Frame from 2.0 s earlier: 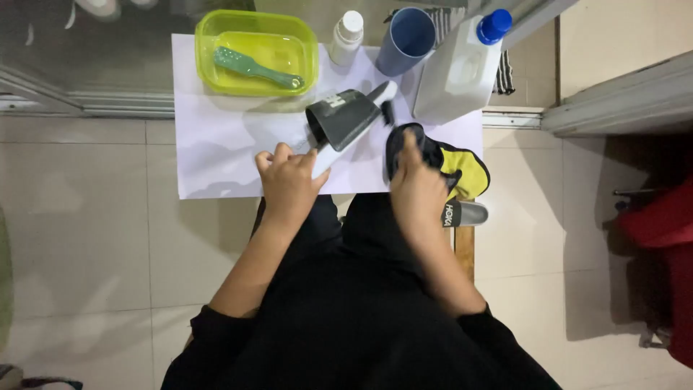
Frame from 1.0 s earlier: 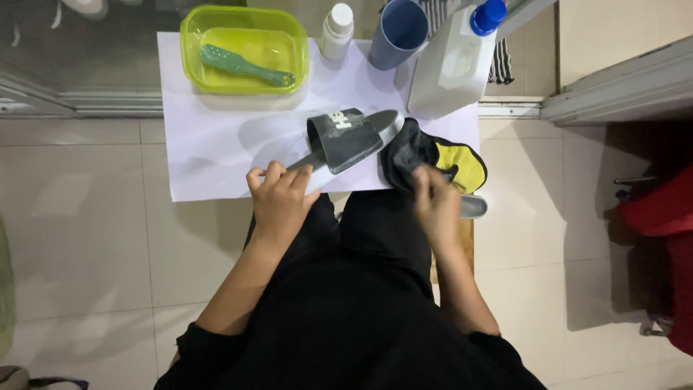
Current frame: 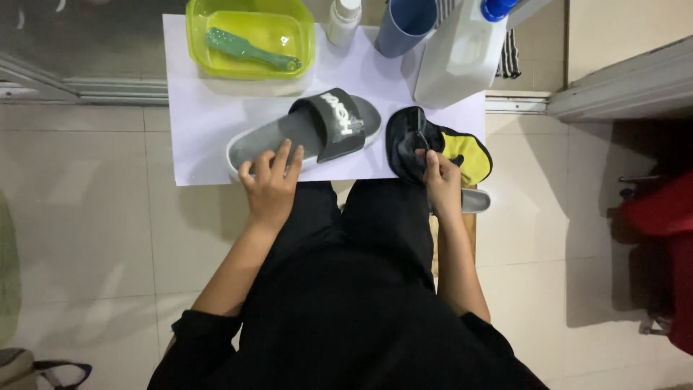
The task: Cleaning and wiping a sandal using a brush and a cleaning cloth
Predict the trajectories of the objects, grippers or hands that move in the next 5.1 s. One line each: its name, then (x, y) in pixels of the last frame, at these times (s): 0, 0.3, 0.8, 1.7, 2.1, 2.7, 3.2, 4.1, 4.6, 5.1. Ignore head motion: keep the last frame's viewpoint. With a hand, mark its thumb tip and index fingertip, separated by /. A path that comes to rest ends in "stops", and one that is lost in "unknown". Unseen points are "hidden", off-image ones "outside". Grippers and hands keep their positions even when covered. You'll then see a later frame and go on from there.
gray HOKA slide sandal: (305, 135) (306, 141) (309, 140) (326, 123) (337, 115) (330, 123) (333, 121) (325, 138) stops
small black brush: (423, 141) (418, 142) (407, 138) (273, 57) stops
yellow and dark gray cloth: (439, 148) (439, 148) (439, 148) (429, 150) (417, 163) (368, 124) (343, 163) (359, 111) (368, 130) (373, 120)
left hand: (298, 164)/(300, 156) (304, 174)/(267, 134) (310, 178)/(270, 144) (314, 188)/(282, 166) (319, 187)/(305, 169) (322, 196)/(297, 193) (321, 196)/(307, 178) (313, 210)/(287, 207) (299, 201)/(279, 191) (303, 199)/(283, 189)
right hand: (432, 154)/(419, 156) (423, 155)/(413, 156) (408, 154)/(408, 142) (415, 146)/(463, 117) (429, 153)/(434, 143) (400, 113)/(400, 110) (332, 202)/(333, 190) (362, 138)/(345, 130) (352, 171)/(335, 156) (358, 157)/(344, 145)

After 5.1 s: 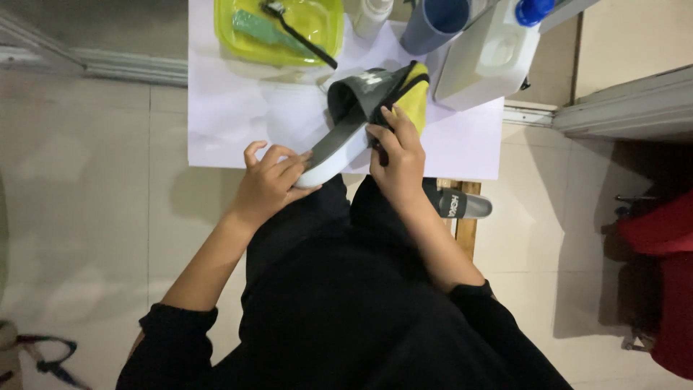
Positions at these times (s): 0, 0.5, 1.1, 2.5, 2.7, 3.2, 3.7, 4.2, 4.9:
gray HOKA slide sandal: (353, 126) (348, 133) (344, 142) (345, 140) (347, 144) (351, 145) (332, 150) (358, 134) (354, 132)
yellow and dark gray cloth: (403, 106) (458, 144) (380, 199) (309, 143) (295, 132) (310, 138) (355, 130) (362, 134) (389, 127)
left hand: (322, 182)/(302, 171) (274, 163)/(291, 141) (350, 208)/(365, 192) (295, 184)/(294, 173) (295, 169)/(285, 166) (297, 176)/(287, 176) (317, 175)/(305, 167) (320, 177)/(320, 153) (314, 164)/(311, 147)
right hand: (381, 144)/(369, 131) (490, 142)/(507, 123) (395, 179)/(394, 174) (264, 143)/(254, 123) (279, 109)/(282, 89) (278, 135)/(276, 114) (352, 100)/(380, 91) (351, 134)/(364, 116) (352, 157)/(350, 152)

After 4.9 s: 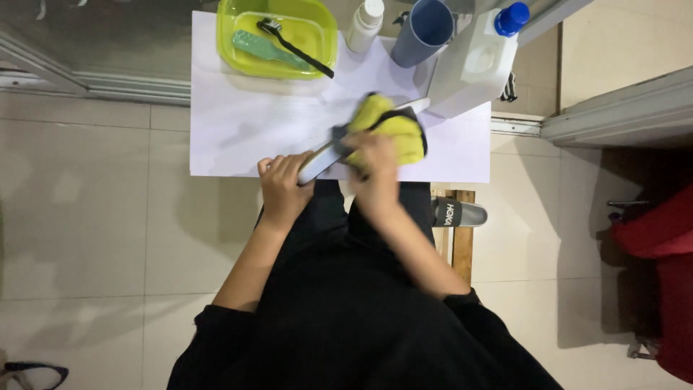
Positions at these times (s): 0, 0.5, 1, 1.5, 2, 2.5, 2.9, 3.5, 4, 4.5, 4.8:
gray HOKA slide sandal: (352, 139) (357, 131) (343, 134) (343, 142) (337, 142) (335, 141) (338, 140) (344, 137) (340, 132) (346, 135) (346, 135)
yellow and dark gray cloth: (384, 132) (422, 111) (394, 92) (436, 118) (387, 109) (375, 132) (442, 128) (365, 192) (394, 137) (374, 155) (395, 153)
left hand: (314, 170)/(311, 154) (314, 173)/(305, 161) (309, 174)/(294, 182) (311, 175)/(294, 187) (311, 176)/(299, 179) (311, 176)/(299, 178) (301, 174)/(262, 165) (363, 195)/(341, 193) (336, 151)/(332, 138) (342, 116)/(338, 131) (360, 125)/(352, 138)
right hand: (351, 162)/(348, 156) (435, 104)/(447, 88) (395, 95)/(393, 77) (457, 108)/(456, 99) (390, 117)/(389, 107) (348, 163)/(351, 145) (457, 132)/(467, 122) (361, 167)/(363, 169) (409, 124)/(438, 103) (365, 173)/(368, 152) (403, 169)/(407, 149)

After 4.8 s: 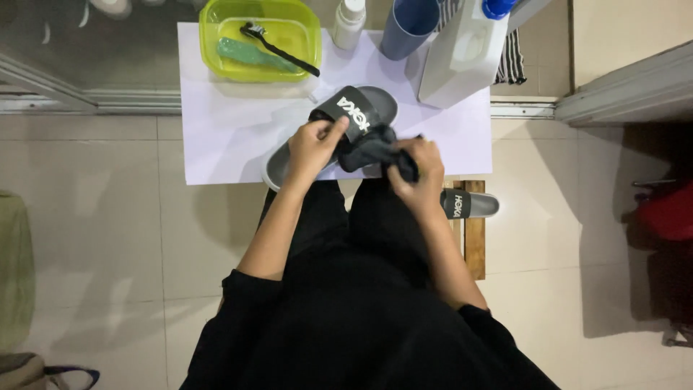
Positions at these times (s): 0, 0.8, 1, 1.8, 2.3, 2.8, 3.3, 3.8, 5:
yellow and dark gray cloth: (379, 152) (398, 132) (416, 131) (404, 105) (404, 137) (327, 156) (334, 165) (338, 163) (350, 195)
left hand: (344, 125)/(339, 138) (335, 121)/(334, 134) (335, 121)/(336, 134) (335, 121)/(338, 131) (308, 180)/(269, 146) (312, 199)/(316, 162) (320, 171)/(320, 168) (302, 185)/(298, 179) (324, 203)/(307, 176)
right hand: (389, 167)/(391, 147) (371, 146)/(366, 122) (397, 142)/(396, 125) (383, 123)/(368, 106) (415, 139)/(420, 120) (320, 187)/(314, 153) (344, 179)/(335, 162) (325, 184)/(307, 159) (366, 219)/(351, 196)

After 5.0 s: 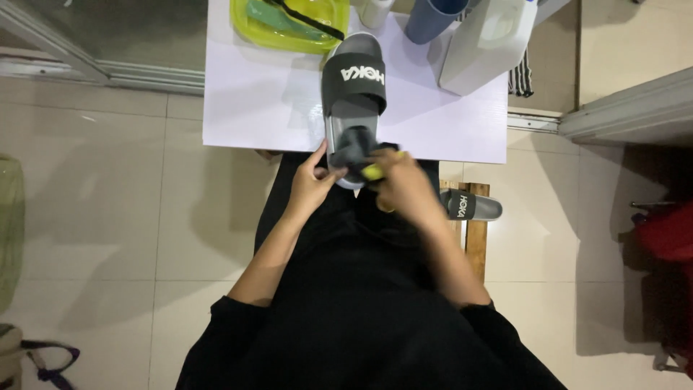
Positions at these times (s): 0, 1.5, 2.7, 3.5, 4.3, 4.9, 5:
small black brush: (305, 18) (338, 42) (380, 160) (386, 160) (389, 150) (365, 183) (387, 155)
yellow and dark gray cloth: (370, 165) (437, 114) stops
left hand: (343, 172)/(327, 146) (353, 174)/(299, 135) (360, 177)/(290, 135) (469, 345)/(483, 317) (347, 180)/(291, 143) stops
right hand: (386, 187)/(372, 164) (355, 58)/(359, 57) (396, 188)/(389, 172) (399, 185)/(395, 168) (401, 178)/(395, 160) (387, 210)/(375, 192) (404, 183)/(396, 166)

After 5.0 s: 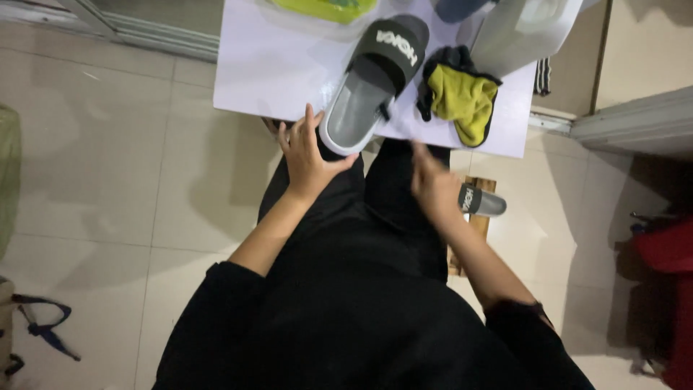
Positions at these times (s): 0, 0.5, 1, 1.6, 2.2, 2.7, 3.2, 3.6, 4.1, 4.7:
small black brush: (404, 133) (384, 148) (396, 142) (373, 156) (350, 143) (357, 123) (356, 128) (368, 115) (376, 119) outside
right hand: (419, 164)/(413, 144) (399, 179)/(391, 157) (409, 173)/(404, 153) (390, 185)/(382, 166) (378, 168)/(359, 149) (381, 156)/(366, 130) (380, 162)/(365, 135) (387, 151)/(375, 118) (389, 155)/(383, 126) outside

